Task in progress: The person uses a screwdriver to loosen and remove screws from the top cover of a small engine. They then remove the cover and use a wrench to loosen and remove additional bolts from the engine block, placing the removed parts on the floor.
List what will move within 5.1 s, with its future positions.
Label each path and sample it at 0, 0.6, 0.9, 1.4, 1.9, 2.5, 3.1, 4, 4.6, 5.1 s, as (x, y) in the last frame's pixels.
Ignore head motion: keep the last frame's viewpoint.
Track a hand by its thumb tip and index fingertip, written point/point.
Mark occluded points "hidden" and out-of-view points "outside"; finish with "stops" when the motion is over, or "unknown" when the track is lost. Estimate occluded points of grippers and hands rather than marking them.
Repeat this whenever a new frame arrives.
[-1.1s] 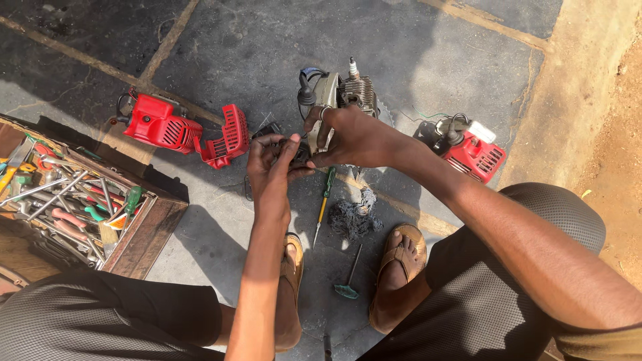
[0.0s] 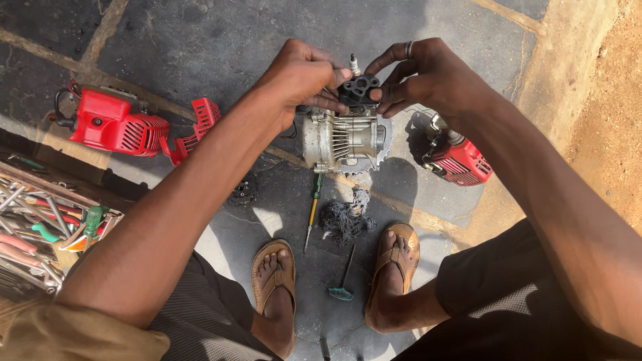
green T-handle wrench: (342, 287) (342, 287) (342, 287) (342, 287) (342, 287) (342, 287) (342, 287) (340, 277) (308, 59) (267, 44)
left hand: (347, 73)/(347, 80) (356, 82)/(350, 69) (352, 86)/(349, 71) (351, 89)/(347, 80) (348, 96)/(353, 86) (353, 108)/(354, 89) (337, 98)/(362, 95) (337, 107)/(368, 76) (362, 124)/(375, 90) (368, 93)/(366, 92)
right hand: (374, 103)/(370, 79) (373, 85)/(378, 84) (375, 93)/(374, 85) (374, 94)/(370, 83) (372, 99)/(372, 87) (371, 105)/(374, 92) (404, 97)/(413, 91) (337, 305)/(336, 291) (381, 48)/(368, 25) (353, 43)/(324, 24)

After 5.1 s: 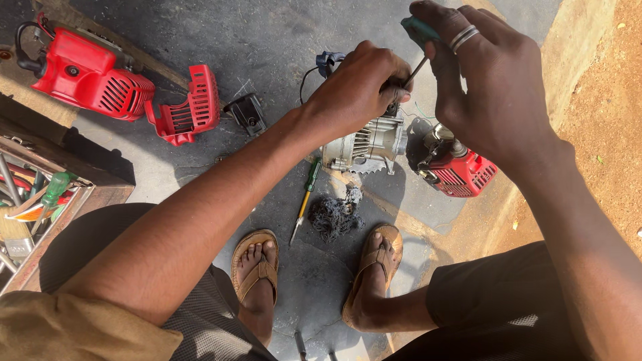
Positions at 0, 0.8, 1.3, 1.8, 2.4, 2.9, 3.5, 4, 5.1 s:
green T-handle wrench: (424, 46) (422, 49) (438, 51) (448, 64) (435, 66) (412, 75) (426, 78) (418, 75) (420, 48)
left hand: (409, 95)/(407, 93) (405, 88)/(398, 98) (407, 96)/(402, 95) (405, 96)/(403, 97) (400, 99)/(398, 104) (400, 104)/(396, 99) (374, 112)/(373, 79) (368, 108)/(369, 93) (374, 107)/(369, 79)
right hand: (441, 44)/(418, 15) (438, 48)/(410, 23) (427, 55)/(458, 55) (434, 63)/(446, 36) (430, 73)/(461, 77) (412, 76)/(411, 29) (437, 109)/(417, 40) (397, 61)/(401, 45) (393, 46)/(404, 31)

